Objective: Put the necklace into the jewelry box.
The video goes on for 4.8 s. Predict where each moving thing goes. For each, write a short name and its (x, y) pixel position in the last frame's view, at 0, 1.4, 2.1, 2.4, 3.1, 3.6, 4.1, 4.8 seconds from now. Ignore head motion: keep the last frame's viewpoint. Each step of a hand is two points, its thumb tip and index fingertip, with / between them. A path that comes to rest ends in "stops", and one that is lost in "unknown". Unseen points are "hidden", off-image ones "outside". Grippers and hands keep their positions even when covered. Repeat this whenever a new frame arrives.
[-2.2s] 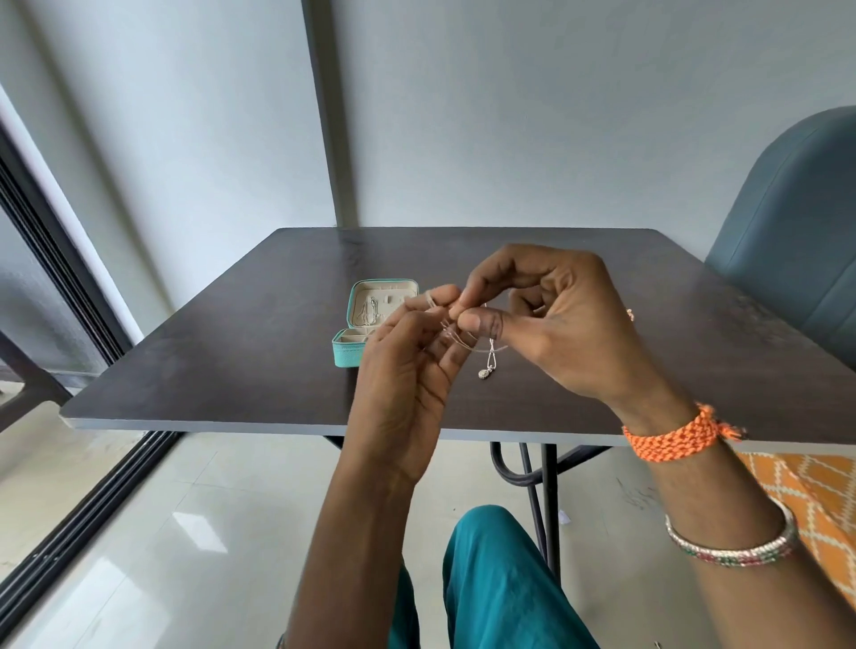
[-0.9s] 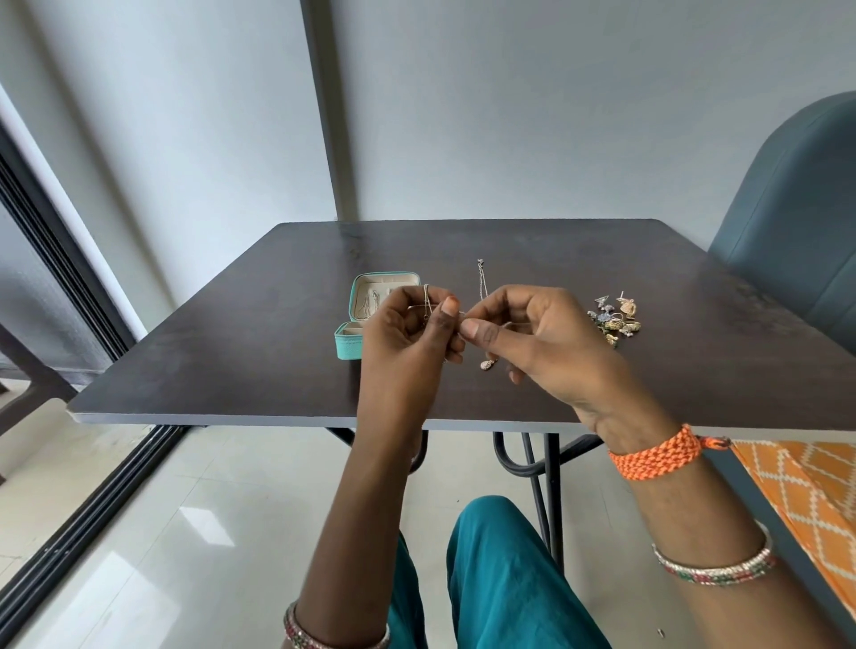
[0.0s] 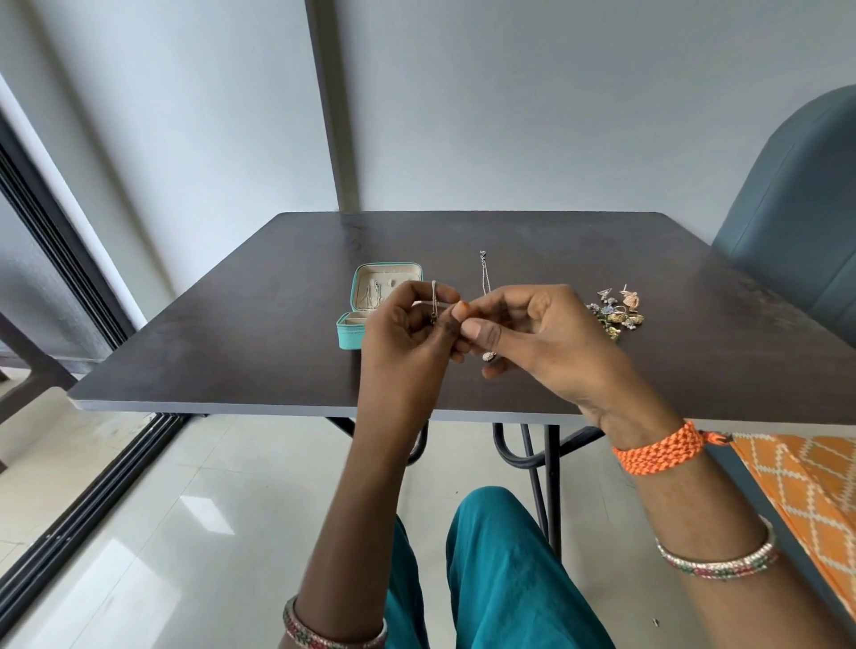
thin silver chain necklace: (435, 304) (460, 358) (461, 301) (454, 256) (392, 269) (388, 288) (387, 285) (383, 271)
teal jewelry box: (361, 308) (361, 308) (361, 308) (361, 308) (378, 305) (378, 304) (374, 293) (364, 287)
left hand: (460, 307)/(456, 303) (471, 323)/(489, 341) (451, 335)/(468, 326) (428, 293)/(430, 287) (362, 269)/(353, 296) (364, 261)/(362, 285) (361, 248)/(368, 272) (359, 249)/(377, 256)
right hand: (461, 328)/(455, 320) (477, 332)/(467, 335) (470, 273)/(470, 283) (442, 228)/(448, 241) (386, 257)/(390, 263) (389, 273)/(390, 278) (386, 269)/(386, 269) (381, 249)/(383, 249)

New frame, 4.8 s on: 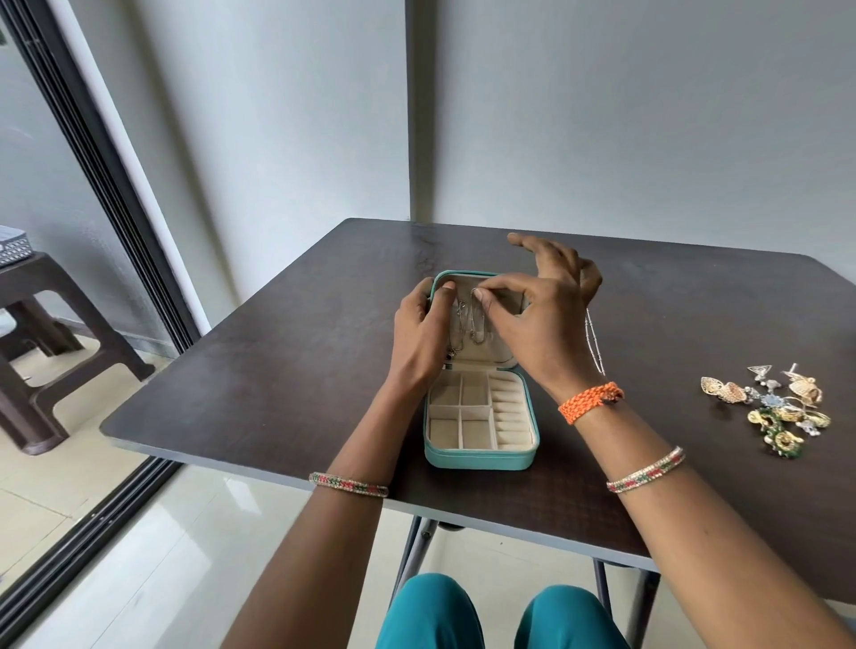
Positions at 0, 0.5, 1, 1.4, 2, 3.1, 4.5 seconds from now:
thin silver chain necklace: (476, 318) (480, 323) (480, 323) (481, 324) (475, 326) (462, 332) (466, 340)
teal jewelry box: (476, 371) (480, 374) (482, 374) (484, 373) (481, 373) (472, 372) (460, 365)
left hand: (448, 287)/(466, 295) (446, 283)/(464, 301) (443, 284)/(464, 298) (447, 283)/(467, 295) (439, 284)/(460, 294) (428, 286)/(436, 307) (564, 307)/(592, 292)
right hand: (477, 291)/(479, 291) (484, 297)/(497, 291) (490, 295)/(499, 285) (490, 289)/(502, 283) (519, 326)/(479, 299) (504, 348)/(466, 350) (625, 356)/(610, 371)

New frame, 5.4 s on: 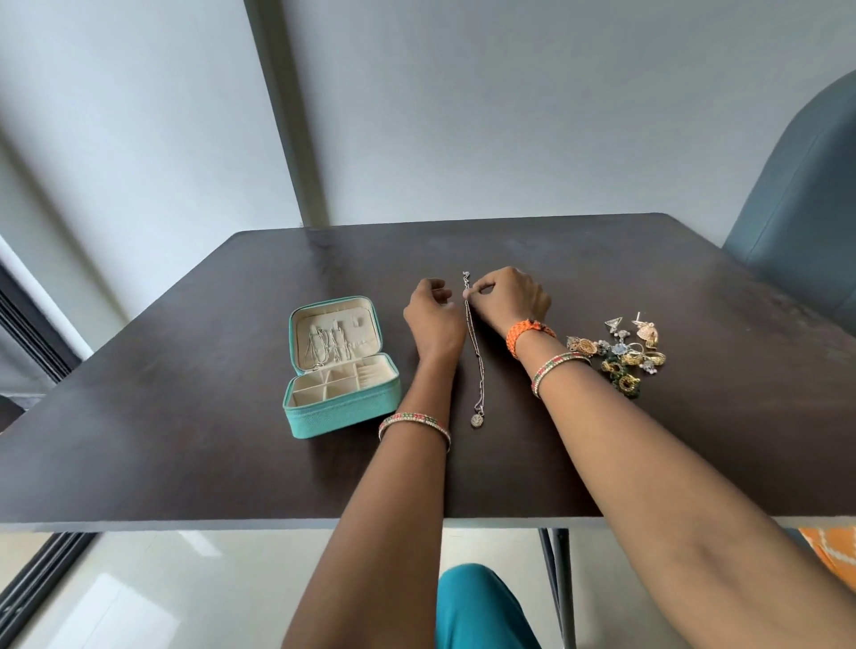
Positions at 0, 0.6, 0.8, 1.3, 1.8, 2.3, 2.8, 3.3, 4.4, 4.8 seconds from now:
silver necklace with oval pendant: (477, 352) (480, 349) (479, 349) (480, 350) (479, 350) (476, 339) (467, 332) (477, 395) (495, 463) (520, 440)
left hand: (440, 310)/(442, 288) (436, 313)/(445, 289) (438, 311)/(448, 290) (438, 310)/(448, 290) (439, 313)/(450, 291) (440, 311)/(448, 286) (455, 238)/(458, 252) (449, 253)/(452, 285) (431, 246)/(473, 257) (440, 255)/(436, 297)
right hand: (474, 289)/(473, 291) (498, 285)/(500, 279) (475, 281)/(481, 282) (477, 293)/(485, 295) (489, 295)/(488, 295) (486, 268)/(481, 271) (472, 234)/(464, 246) (515, 216)/(506, 209) (455, 272)/(445, 267) (517, 184)/(506, 184)

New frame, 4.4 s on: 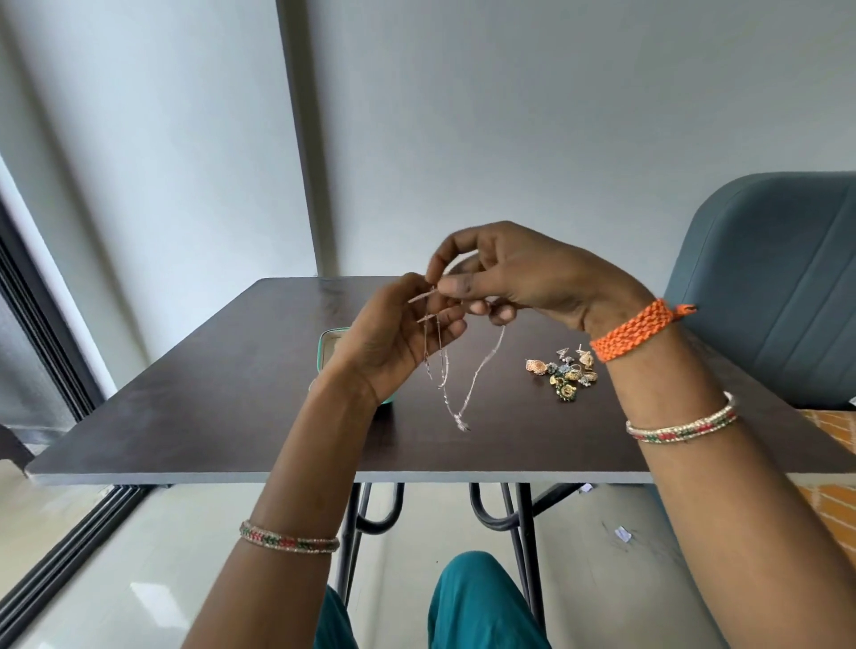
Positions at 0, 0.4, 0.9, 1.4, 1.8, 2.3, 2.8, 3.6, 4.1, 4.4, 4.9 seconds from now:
silver necklace with oval pendant: (457, 368) (470, 356) (424, 357) (426, 317) (433, 325) (428, 341) (443, 353) (460, 356) (438, 370) (438, 345) (431, 339)
left hand: (429, 279)/(452, 285) (434, 281)/(432, 299) (428, 279)/(465, 267) (360, 251)/(393, 266) (381, 277)/(390, 281) (389, 289)/(391, 296) (380, 290)/(382, 290) (474, 326)/(505, 351) (454, 309)/(450, 322) (432, 294)/(424, 312) (413, 293)/(413, 313)
right hand: (442, 289)/(436, 286) (477, 247)/(470, 247) (440, 299)/(430, 324) (455, 344)/(469, 351) (472, 332)/(471, 329) (482, 320)/(475, 324) (487, 305)/(478, 317) (454, 306)/(452, 301) (454, 310)/(445, 314) (440, 338)/(442, 340) (433, 344)/(431, 339)

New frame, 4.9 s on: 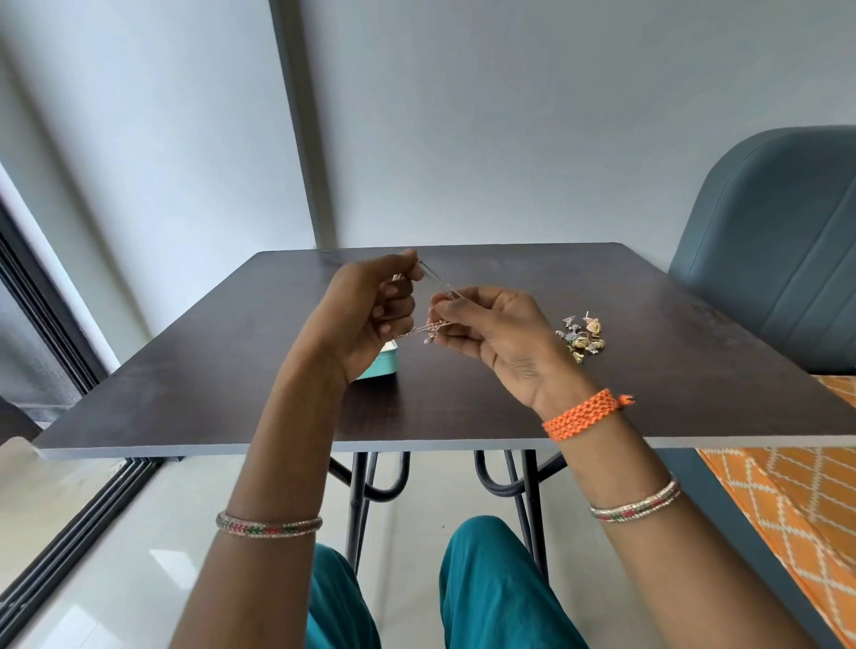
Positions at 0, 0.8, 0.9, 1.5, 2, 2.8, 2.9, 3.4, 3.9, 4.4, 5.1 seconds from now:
silver necklace with oval pendant: (433, 305) (444, 314) (443, 318) (435, 324) (442, 339) (423, 334) (439, 329) (421, 319) (392, 312) (398, 330) (374, 322)
left hand: (414, 257)/(415, 277) (411, 276)/(397, 299) (403, 278)/(399, 302) (424, 287)/(436, 285) (445, 299)/(456, 318) (430, 273)/(420, 307) (438, 277)/(434, 308) (431, 261)/(420, 296) (366, 271)/(367, 292) (375, 289)/(383, 306) (383, 279)/(383, 300)
right hand: (436, 311)/(434, 305) (489, 296)/(487, 296) (500, 297)/(506, 291) (448, 332)/(420, 328) (434, 298)/(426, 282) (440, 287)/(420, 298) (444, 289)/(422, 301) (428, 294)/(418, 298) (395, 329)/(393, 341) (407, 336)/(405, 341) (390, 295)/(395, 296)

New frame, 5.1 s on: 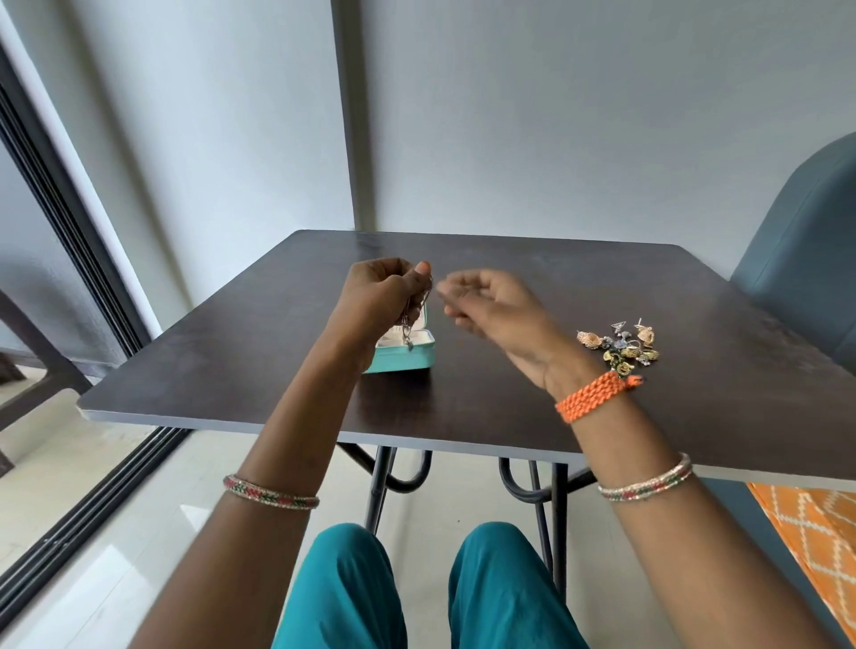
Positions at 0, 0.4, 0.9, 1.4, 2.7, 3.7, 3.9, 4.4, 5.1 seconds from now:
silver necklace with oval pendant: (413, 312) (428, 271) (426, 269) (409, 280) (407, 301) stops
teal jewelry box: (401, 341) (401, 341) (401, 341) (368, 303) (346, 289) (351, 277) (351, 276) (353, 277) (357, 279)
left hand: (426, 267)/(426, 289) (427, 220)/(431, 243) (340, 252)/(353, 270) (367, 283)/(370, 305) (359, 276)/(366, 278) stops
right hand: (434, 284)/(438, 285) (426, 236)/(426, 228) (416, 242)/(415, 245) (402, 243)/(403, 249) (403, 273)/(404, 272) (407, 273)/(414, 267) (409, 272)/(417, 267) (421, 276)/(413, 274) (419, 273)/(415, 272)

